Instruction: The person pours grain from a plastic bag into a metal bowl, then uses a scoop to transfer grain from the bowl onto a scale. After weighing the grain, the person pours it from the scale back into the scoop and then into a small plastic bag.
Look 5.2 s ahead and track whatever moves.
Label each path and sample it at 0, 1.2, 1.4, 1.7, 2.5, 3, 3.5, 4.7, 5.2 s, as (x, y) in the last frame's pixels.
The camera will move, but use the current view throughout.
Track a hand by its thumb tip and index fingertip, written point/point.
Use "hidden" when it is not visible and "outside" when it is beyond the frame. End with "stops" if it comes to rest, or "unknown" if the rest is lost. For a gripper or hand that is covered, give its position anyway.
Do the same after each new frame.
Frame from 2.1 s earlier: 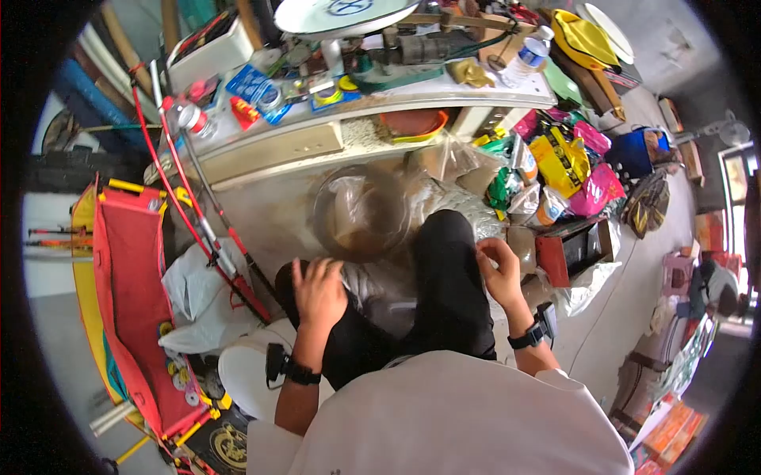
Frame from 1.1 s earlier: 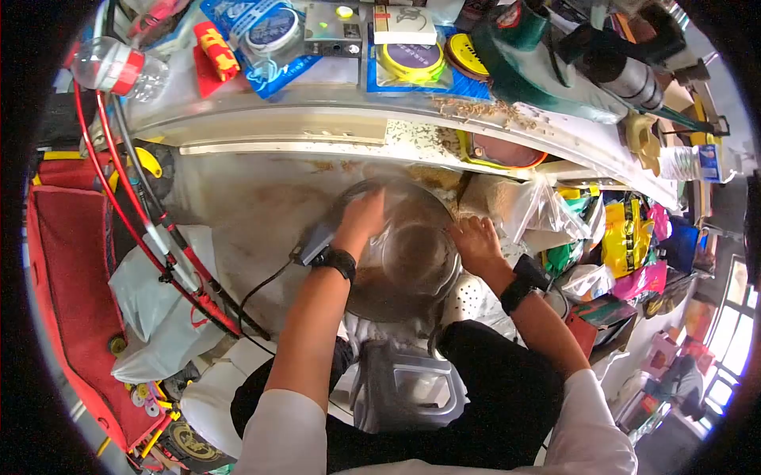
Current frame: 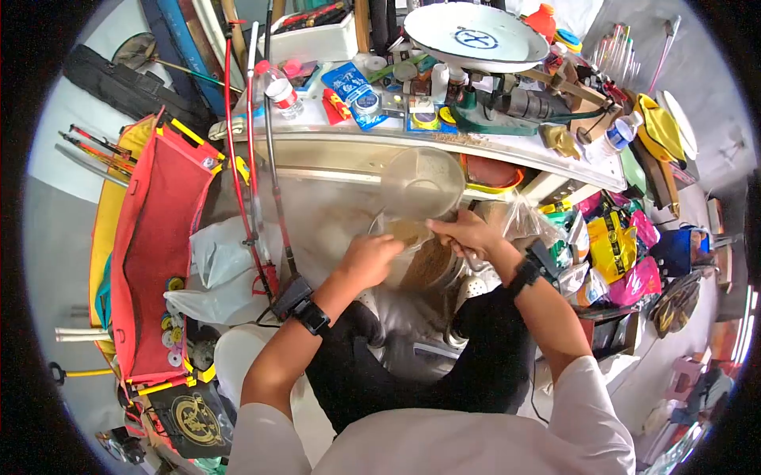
clear plastic scoop: (422, 186) (414, 161) (420, 152) (424, 145) (421, 201) (417, 214) (417, 221) (413, 216) (417, 206)
clear zip bag of grain: (402, 241) (448, 285) (454, 280) (451, 267) (449, 275) (461, 280) (456, 280) (450, 285) (450, 281)
left hand: (385, 258)/(395, 253) (449, 304)/(445, 257) (447, 290)/(446, 257) (441, 293)/(433, 258) (435, 284)/(441, 257) (430, 271)/(448, 264) (433, 271)/(445, 258) (435, 280)/(443, 255) (437, 277)/(440, 251)
right hand: (429, 226)/(444, 237) (474, 256)/(444, 227) (488, 252)/(452, 225) (489, 208)/(455, 202) (464, 242)/(462, 247) (457, 248)/(457, 244) (456, 260)/(451, 243) (452, 258)/(448, 251) (461, 231)/(451, 229)

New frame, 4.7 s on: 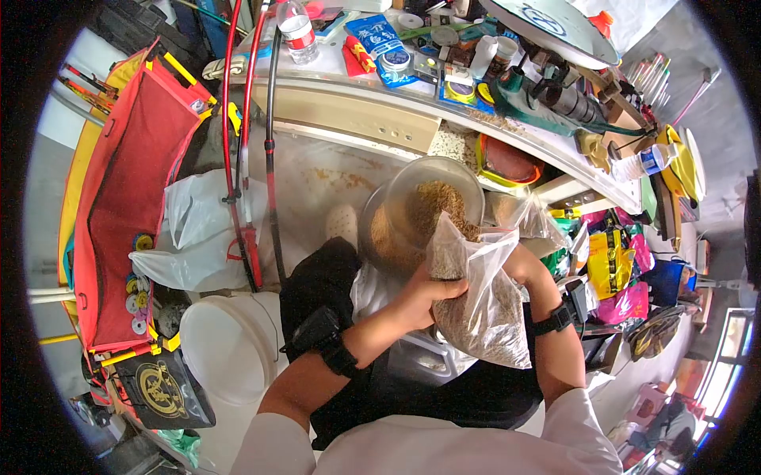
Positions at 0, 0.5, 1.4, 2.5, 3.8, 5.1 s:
clear plastic scoop: (435, 198) (440, 188) (448, 180) (452, 175) (450, 176) (445, 178)
left hand: (464, 284)/(473, 254) (466, 280)/(469, 248) (464, 284)/(469, 240) (459, 282)/(469, 239) (462, 285)/(470, 242) (459, 301)/(465, 267)
right hand: (476, 255)/(470, 246) (490, 226)/(474, 221) (497, 212)/(469, 220) (484, 229)/(473, 225) (476, 237)/(476, 219) (480, 254)/(472, 235)

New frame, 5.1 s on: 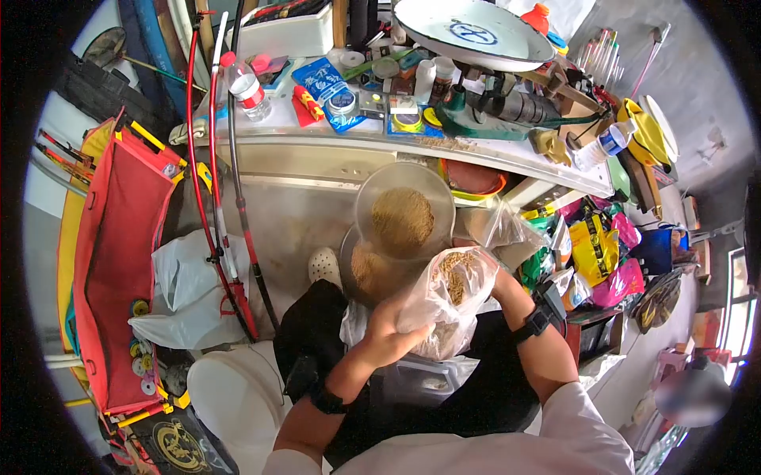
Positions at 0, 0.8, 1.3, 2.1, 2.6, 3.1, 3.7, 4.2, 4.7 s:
clear plastic scoop: (404, 210) (435, 186) (456, 175) (441, 182) (455, 186) (452, 165) (478, 181) (626, 53) outside
clear zip bag of grain: (448, 302) (440, 293) (437, 294) (437, 283) (439, 284) (454, 289) (419, 295) (438, 294) (444, 287)
left hand: (430, 326)/(431, 293) (422, 312)/(420, 277) (429, 300)/(427, 268) (399, 289)/(405, 283) (397, 292)/(399, 291) (426, 301)/(430, 282) (390, 282)/(397, 276) (410, 280)/(411, 272) (417, 274)/(419, 266)
right hand: (449, 276)/(441, 259) (467, 280)/(459, 248) (471, 280)/(463, 238) (467, 276)/(462, 246) (479, 269)/(471, 239) (498, 278)/(477, 240) (513, 258)/(508, 257) (672, 150)/(665, 167) (590, 45)/(595, 56)

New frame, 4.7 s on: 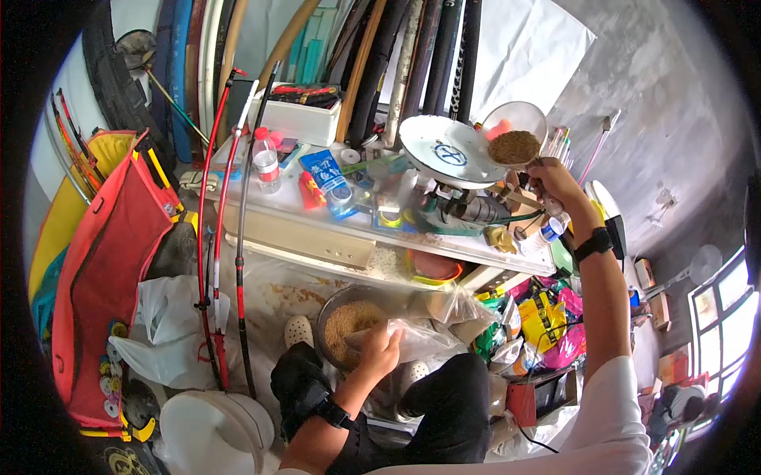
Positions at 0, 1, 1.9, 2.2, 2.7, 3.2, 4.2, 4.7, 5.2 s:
clear plastic scoop: (514, 134) (498, 101) (487, 283) (468, 257) (460, 258) (451, 253) (444, 255) (383, 299) (369, 319)
clear zip bag of grain: (419, 341) (429, 321) (416, 309) (413, 292) (407, 277) (390, 299) (381, 276) hidden hidden
left hand: (399, 332)/(400, 326) (410, 323)/(413, 318) (412, 319)/(415, 318) (399, 311)/(402, 308) (380, 311)/(378, 302) (376, 329)/(377, 325) (378, 297)/(376, 294) (384, 343)/(390, 339) (382, 378)/(381, 372)
right hand: (530, 170)/(532, 177) (526, 162)/(529, 148) (437, 339)/(451, 335) (432, 297)/(440, 294) (421, 292)/(429, 290) (414, 289)/(422, 288) (414, 295)/(415, 296) (394, 354)/(396, 365) (504, 167)/(487, 180)

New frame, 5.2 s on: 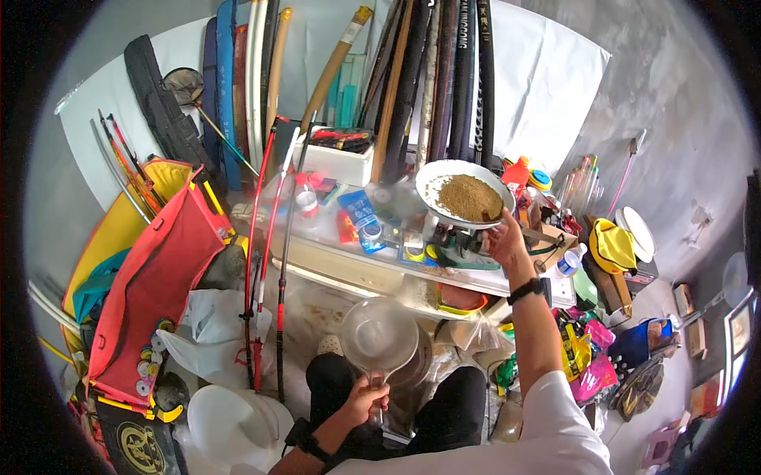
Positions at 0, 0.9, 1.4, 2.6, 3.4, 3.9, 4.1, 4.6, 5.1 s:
clear plastic scoop: (379, 336) (390, 352) (396, 362) (396, 364) (397, 359) (398, 360) (397, 358) (393, 359) (389, 354)
white enamel scale pan: (465, 195) (474, 301) (476, 313) (450, 294) (444, 292) (439, 293) (432, 300) (412, 330) (482, 232)
left hand: (384, 386)/(385, 381) (391, 408)/(392, 400) (395, 419)/(393, 416) (393, 413)/(392, 406) (392, 408)/(392, 401) (391, 406)/(390, 399) (391, 406)/(390, 398) (386, 408)/(386, 401) (382, 410)/(384, 401)
right hand: (506, 208)/(491, 220) (509, 353)/(499, 338) (501, 369)/(501, 349) (483, 347)/(482, 329) (480, 340)/(482, 327) (475, 342)/(479, 323) (472, 344)/(475, 325) (463, 359)/(465, 342) (499, 292)/(494, 282)

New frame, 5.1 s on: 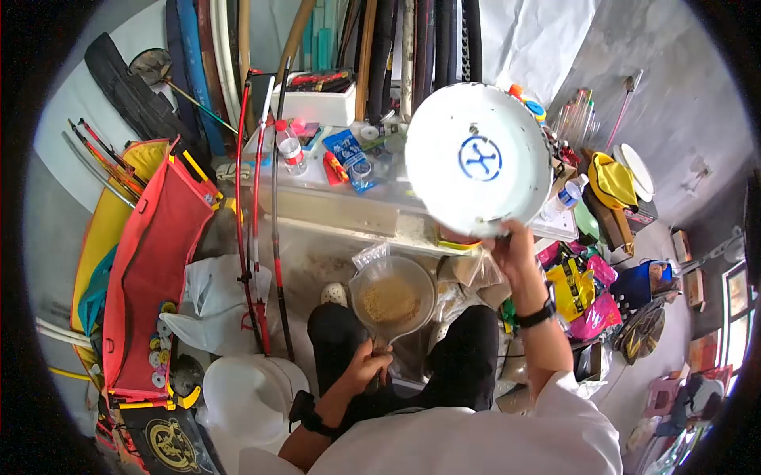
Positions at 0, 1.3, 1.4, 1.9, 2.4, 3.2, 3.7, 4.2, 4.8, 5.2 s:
clear plastic scoop: (391, 297) (365, 284) (390, 279) (388, 304) (400, 301) (440, 231) (442, 237) (448, 232) (439, 237) (442, 242)
clear zip bag of grain: (371, 256) (371, 256) (371, 256) (371, 256) (371, 256) (371, 256) (378, 261) (380, 264) (397, 269) (395, 268)
white enamel scale pan: (478, 159) (456, 125) stops
left hand: (390, 358)/(391, 349) (386, 354)/(387, 353) (389, 357)/(390, 355) (385, 356)/(384, 351) (396, 358)/(395, 350) (380, 276)/(383, 273) (368, 251)/(369, 245) (378, 259)/(380, 251) (384, 260)/(395, 256) (385, 259)/(394, 244)
right hand: (501, 222)/(495, 212) (488, 317)/(476, 293) (494, 380)/(485, 367) (537, 452)/(540, 453) (451, 323)/(455, 339) (441, 272)/(430, 272) (439, 265)/(425, 277) (440, 263)/(427, 276) (447, 269)/(440, 274) (449, 284)/(451, 291)

